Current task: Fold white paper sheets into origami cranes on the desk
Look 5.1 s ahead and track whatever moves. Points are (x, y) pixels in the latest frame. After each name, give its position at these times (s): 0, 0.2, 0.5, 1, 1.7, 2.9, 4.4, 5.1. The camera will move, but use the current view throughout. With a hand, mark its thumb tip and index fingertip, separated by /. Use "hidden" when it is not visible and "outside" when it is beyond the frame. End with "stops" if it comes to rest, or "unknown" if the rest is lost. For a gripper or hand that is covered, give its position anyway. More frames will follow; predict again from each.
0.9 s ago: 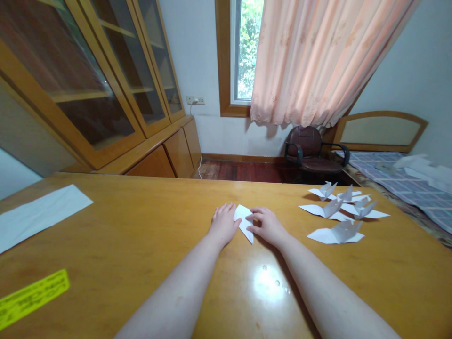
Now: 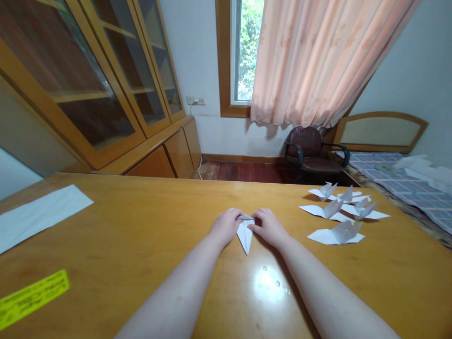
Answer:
partly folded white paper: (245, 232) (244, 233) (244, 232) (250, 233) (249, 231) (253, 232) (249, 229) (253, 221)
left hand: (242, 220)/(245, 220) (240, 219)/(245, 218) (243, 217)/(246, 216) (248, 221)/(244, 217) (247, 217)/(248, 215) (247, 227)/(253, 219) (245, 211)/(246, 220) (250, 220)/(246, 203)
right hand: (250, 226)/(252, 222) (251, 222)/(253, 221) (253, 220)/(253, 220) (256, 220)/(252, 221) (253, 218)/(254, 226) (255, 214)/(261, 224) (252, 216)/(248, 219) (257, 211)/(256, 211)

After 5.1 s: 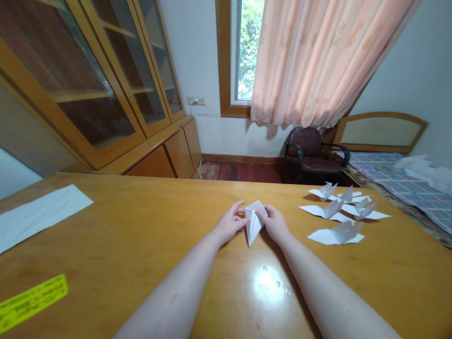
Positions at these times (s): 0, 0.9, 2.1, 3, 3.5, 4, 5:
left hand: (250, 220)/(246, 203) (247, 216)/(246, 221) (246, 223)/(248, 207) (242, 213)/(244, 212) (243, 215)/(244, 214) (244, 214)/(246, 214) (238, 207)/(242, 215)

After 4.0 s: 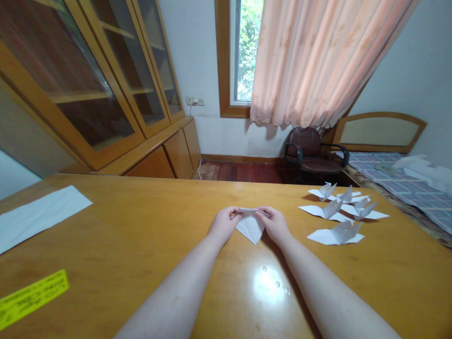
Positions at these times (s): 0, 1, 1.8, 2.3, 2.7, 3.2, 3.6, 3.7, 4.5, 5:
partly folded white paper: (250, 225) (250, 226) (247, 214) (246, 210) (245, 214) (245, 221) (244, 221) (244, 221) (249, 217) (246, 216)
left hand: (243, 215)/(245, 215) (238, 208)/(242, 216) (237, 208)/(241, 210) (239, 214)/(239, 212) (242, 222)/(241, 213) (240, 217)/(242, 209) (236, 220)/(241, 207) (236, 220)/(240, 208) (241, 222)/(245, 213) (248, 231)/(247, 213)
right hand: (256, 212)/(254, 212) (255, 214)/(252, 213) (260, 213)/(256, 211) (257, 215)/(251, 212) (250, 221)/(249, 219) (249, 226)/(249, 216) (248, 228)/(248, 216) (249, 226)/(248, 216) (263, 216)/(256, 209) (248, 226)/(246, 212)

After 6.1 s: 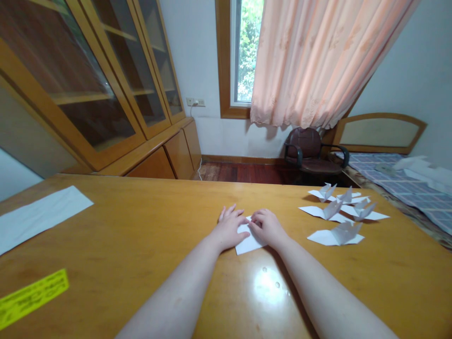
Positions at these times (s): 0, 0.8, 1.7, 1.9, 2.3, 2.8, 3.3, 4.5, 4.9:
partly folded white paper: (248, 237) (249, 231) (246, 217) (247, 211) (247, 212) (248, 216) (247, 218) (246, 226) (247, 228)
left hand: (249, 235)/(250, 223) (256, 247)/(259, 232) (251, 240)/(251, 227) (240, 223)/(246, 221) (239, 224)/(245, 224) (251, 232)/(253, 228) (245, 224)/(245, 227) (237, 222)/(243, 210) (242, 219)/(244, 211)

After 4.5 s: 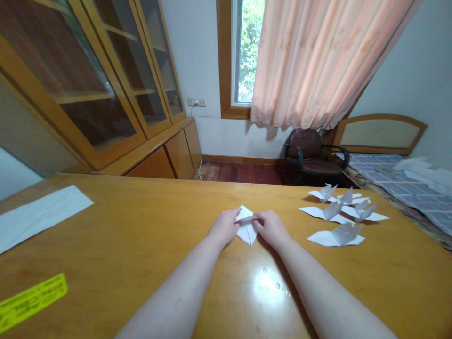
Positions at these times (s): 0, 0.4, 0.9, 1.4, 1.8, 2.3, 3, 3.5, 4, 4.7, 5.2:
partly folded white paper: (246, 226) (247, 229) (251, 233) (252, 227) (252, 223) (249, 217) (254, 217) (252, 214) (251, 211) (248, 214) (250, 219)
left hand: (237, 223)/(243, 210) (242, 219)/(244, 212) (245, 218)/(253, 217) (247, 222)/(254, 222) (244, 224)/(252, 219) (243, 223)/(248, 217) (252, 233)/(250, 215) (248, 229)/(247, 214) (248, 227)/(246, 217) (250, 229)/(245, 217) (247, 228)/(246, 221)
right hand: (255, 221)/(252, 221) (255, 217)/(257, 223) (256, 217)/(257, 219) (260, 214)/(260, 217) (263, 214)/(260, 212) (252, 219)/(251, 223) (262, 211)/(263, 225) (246, 229)/(244, 222) (247, 226)/(248, 232) (248, 226)/(247, 232) (254, 222)/(253, 210)

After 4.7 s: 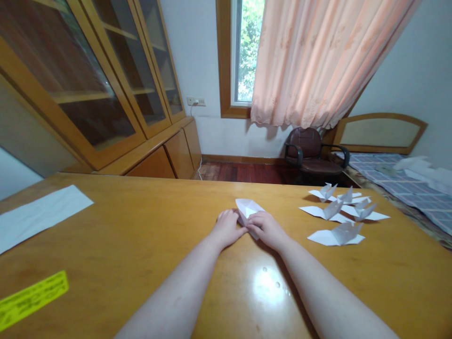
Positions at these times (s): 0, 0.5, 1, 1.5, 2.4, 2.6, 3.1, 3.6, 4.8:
partly folded white paper: (248, 214) (250, 218) (245, 220) (249, 228) (244, 232) (244, 232) (244, 232) (244, 232) (245, 243)
left hand: (250, 228)/(245, 217) (247, 227)/(246, 220) (240, 220)/(238, 216) (239, 222)/(241, 221) (238, 220)/(241, 216) (240, 218)/(241, 215) (243, 216)/(239, 221) (241, 215)/(239, 221) (250, 222)/(251, 226)
right hand: (248, 225)/(247, 231) (254, 221)/(253, 210) (254, 223)/(251, 208) (257, 216)/(256, 210) (250, 224)/(247, 225) (249, 227)/(244, 226) (250, 223)/(246, 224) (251, 226)/(247, 214) (246, 231)/(244, 229)

